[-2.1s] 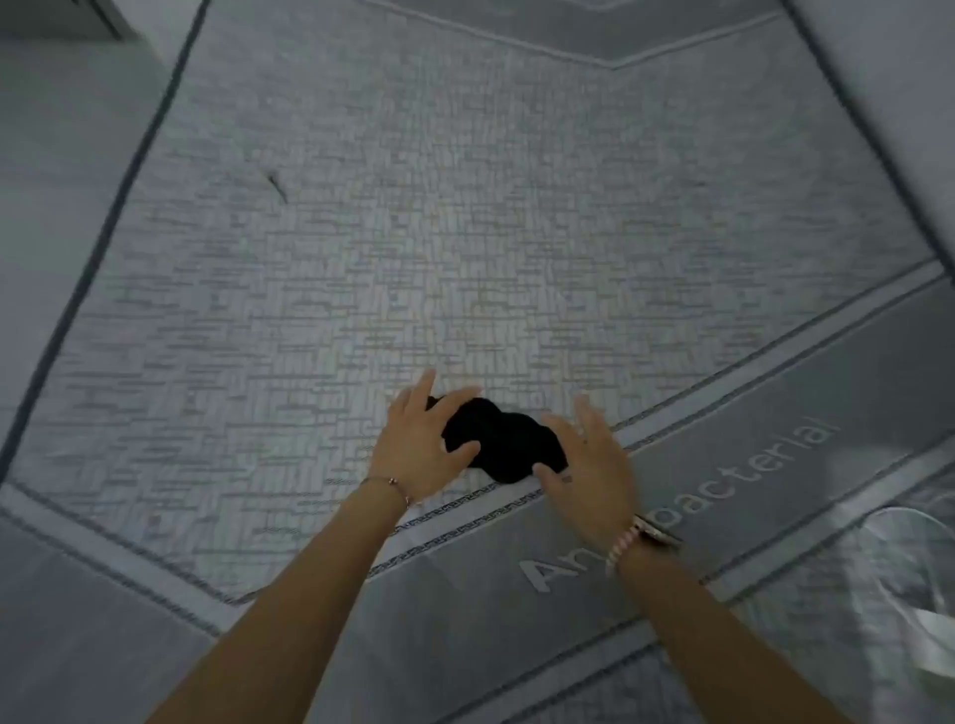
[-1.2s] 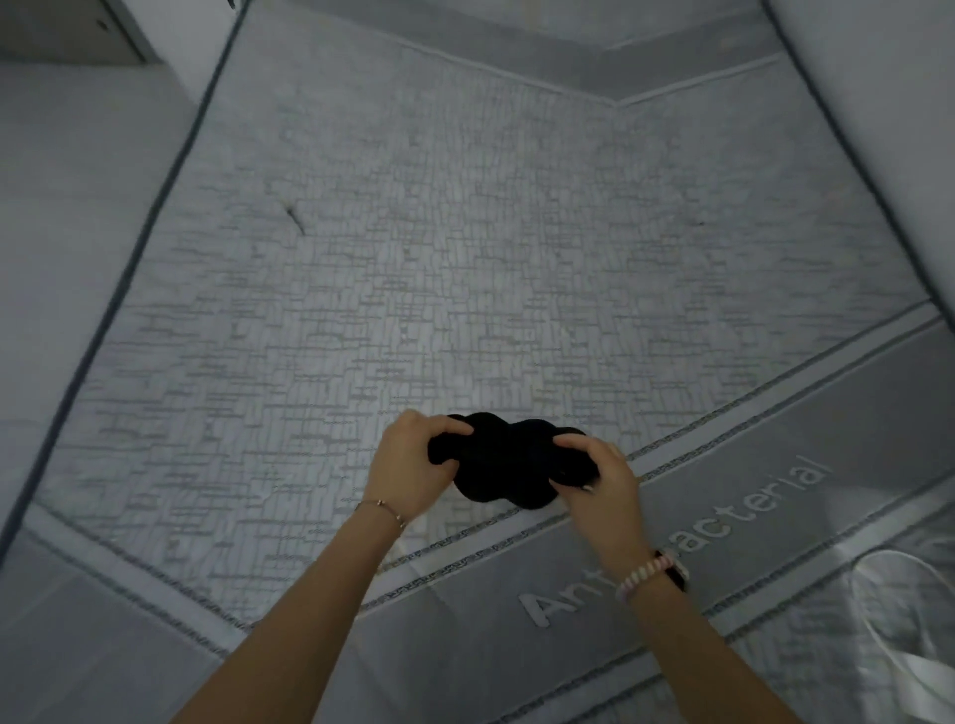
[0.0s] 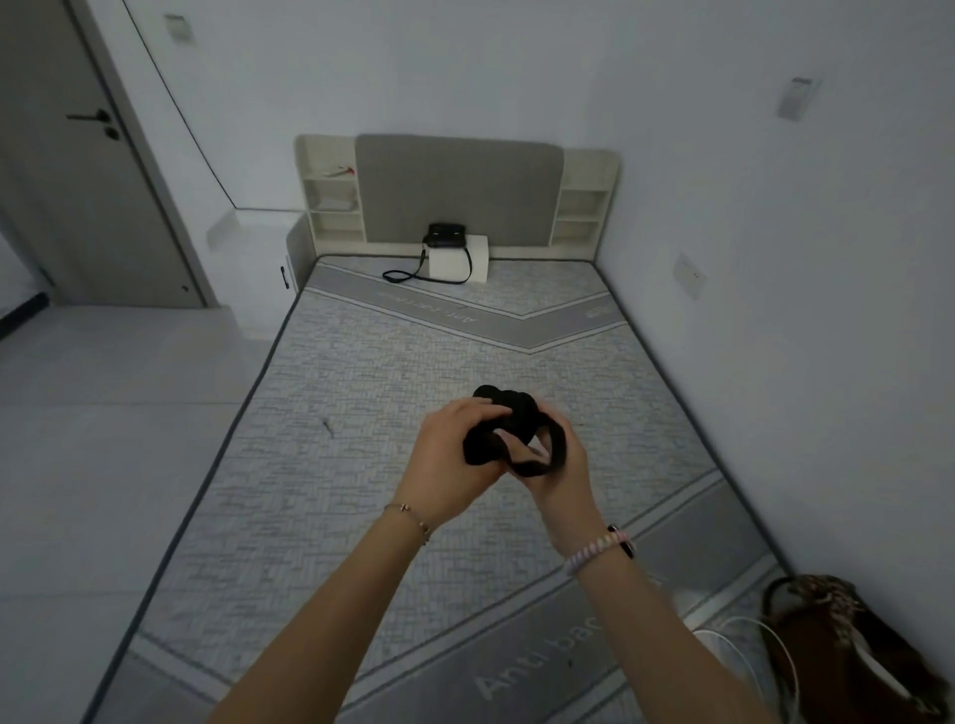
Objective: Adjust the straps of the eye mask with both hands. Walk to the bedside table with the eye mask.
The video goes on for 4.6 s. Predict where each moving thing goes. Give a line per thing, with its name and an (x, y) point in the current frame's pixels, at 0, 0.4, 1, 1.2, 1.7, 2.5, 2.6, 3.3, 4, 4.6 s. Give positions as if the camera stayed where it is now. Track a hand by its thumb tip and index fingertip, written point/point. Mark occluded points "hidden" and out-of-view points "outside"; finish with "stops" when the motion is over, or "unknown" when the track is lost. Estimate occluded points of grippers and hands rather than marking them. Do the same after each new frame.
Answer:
black eye mask: (504, 427) (514, 428) (474, 414) (481, 427) (499, 451) (536, 469) (526, 440) (450, 409) outside outside
left hand: (510, 456)/(510, 410) (491, 443)/(500, 400) (460, 432)/(461, 382) (465, 442)/(471, 392) (481, 465)/(492, 417) (516, 475)/(520, 421) (506, 455)/(505, 404) (424, 439)/(427, 385) outside outside
right hand: (493, 442)/(516, 412) (525, 439)/(532, 412) (565, 488)/(580, 485) (645, 402)/(629, 382) (530, 447)/(544, 402) (515, 460)/(516, 421) (543, 418)/(557, 377) (480, 417)/(475, 391) outside outside

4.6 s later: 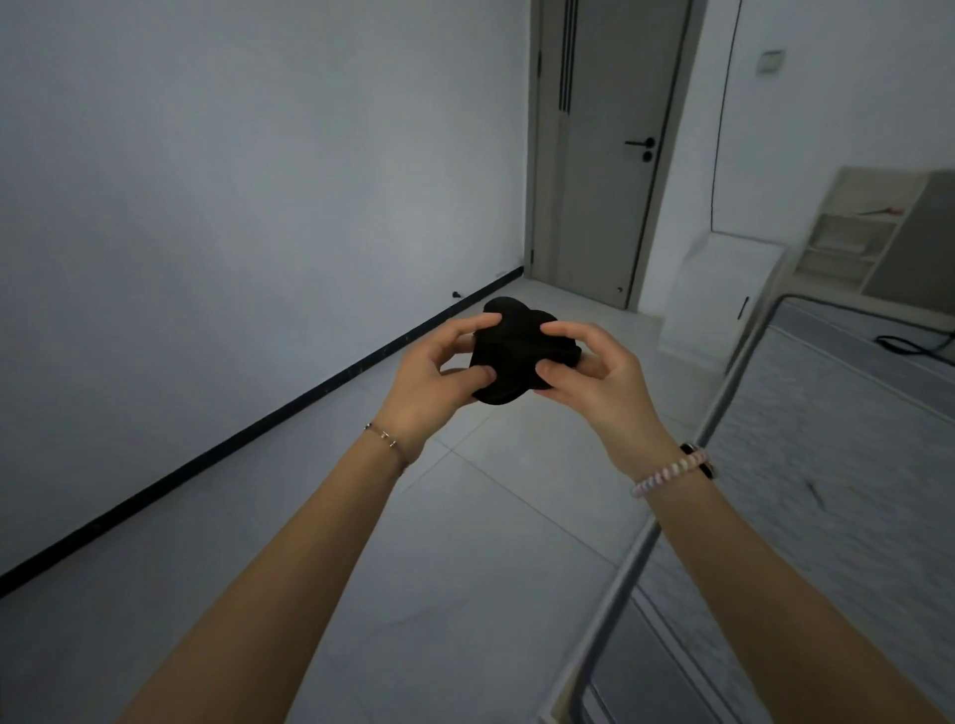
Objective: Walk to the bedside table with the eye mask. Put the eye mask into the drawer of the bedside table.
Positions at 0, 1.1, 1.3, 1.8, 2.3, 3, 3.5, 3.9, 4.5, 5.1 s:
black eye mask: (518, 351) (636, 171) (682, 164) (743, 146) (802, 140) (856, 162) (868, 199) (863, 206) (862, 203) (843, 224)
left hand: (487, 374)/(499, 320) (623, 185)/(639, 161) (671, 178)/(687, 156) (732, 162)/(746, 142) (792, 159)/(808, 142) (841, 186)/(855, 172) (840, 224)/(837, 236) (838, 234)/(836, 241) stops
right hand: (544, 368)/(543, 335) (648, 192)/(657, 177) (695, 184)/(704, 170) (752, 165)/(761, 155) (809, 163)/(818, 154) (858, 187)/(866, 177) (871, 227)/(879, 222) (863, 233)/(871, 227) (861, 226)/(868, 223) (851, 239)/(851, 245)

